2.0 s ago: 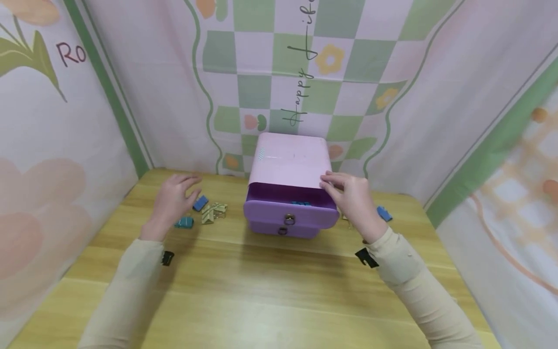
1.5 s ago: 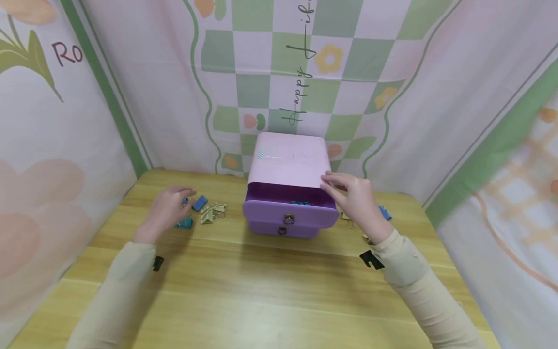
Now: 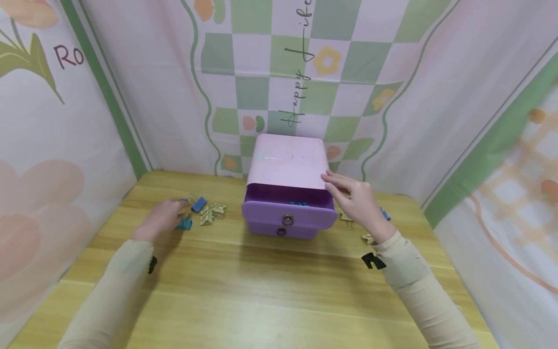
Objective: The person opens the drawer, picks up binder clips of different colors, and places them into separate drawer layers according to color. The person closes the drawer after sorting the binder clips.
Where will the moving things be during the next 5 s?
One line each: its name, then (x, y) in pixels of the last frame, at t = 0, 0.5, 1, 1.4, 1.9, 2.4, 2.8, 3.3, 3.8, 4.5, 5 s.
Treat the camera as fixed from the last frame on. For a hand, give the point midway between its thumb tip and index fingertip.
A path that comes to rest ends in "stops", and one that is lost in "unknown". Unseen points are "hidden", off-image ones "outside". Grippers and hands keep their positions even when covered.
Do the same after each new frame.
teal binder clip: (185, 224) (182, 227) (181, 231) (186, 229) (192, 224) (203, 209) (212, 195) (224, 185) (244, 181) (270, 193) (278, 198)
left hand: (202, 212) (198, 216) (194, 218) (196, 220) (199, 212) (208, 197) (213, 184) (224, 175) (246, 171) (277, 182) (288, 191)

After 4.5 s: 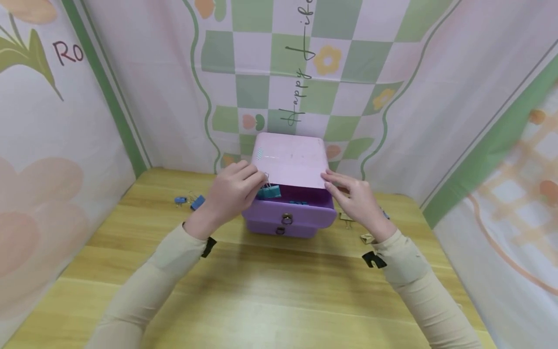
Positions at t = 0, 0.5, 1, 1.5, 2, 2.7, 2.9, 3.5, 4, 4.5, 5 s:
left hand: (277, 180) (287, 191) (288, 194) (287, 194) (287, 192) (290, 204) (297, 226) (299, 229) (298, 230) (300, 223) (300, 217)

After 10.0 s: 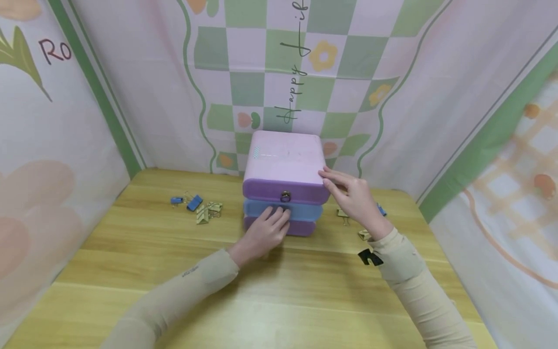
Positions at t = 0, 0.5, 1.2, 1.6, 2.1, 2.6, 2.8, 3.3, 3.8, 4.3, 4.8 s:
left hand: (296, 222) (297, 223) (297, 225) (296, 228) (297, 230) (298, 233) (298, 234) (298, 237) (298, 239) stops

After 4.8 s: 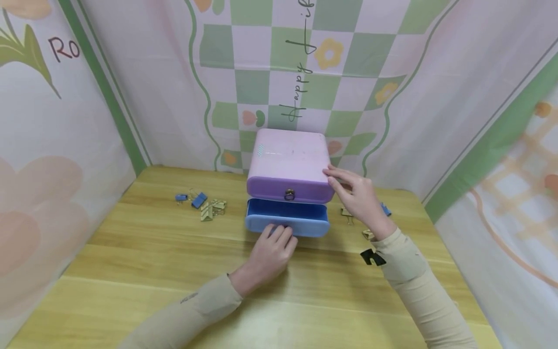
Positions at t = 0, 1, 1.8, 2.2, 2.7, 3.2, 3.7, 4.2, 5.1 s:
small blue binder clip: (181, 197) (181, 197) (181, 197) (181, 197) (185, 197) (186, 197) hidden hidden (193, 190)
left hand: (302, 241) (244, 212) (196, 188) (190, 189) (195, 198) (192, 199) (191, 198) (190, 199) (200, 188)

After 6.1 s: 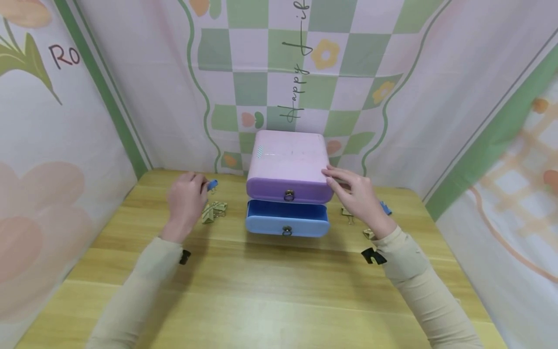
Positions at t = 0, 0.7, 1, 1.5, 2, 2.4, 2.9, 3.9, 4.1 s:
small blue binder clip: (212, 184) (233, 192) (247, 198) (260, 203) (266, 207) hidden hidden hidden hidden
left hand: (219, 183) (240, 191) (253, 196) (268, 200) (274, 202) (274, 202) (266, 201) (220, 190) (215, 188)

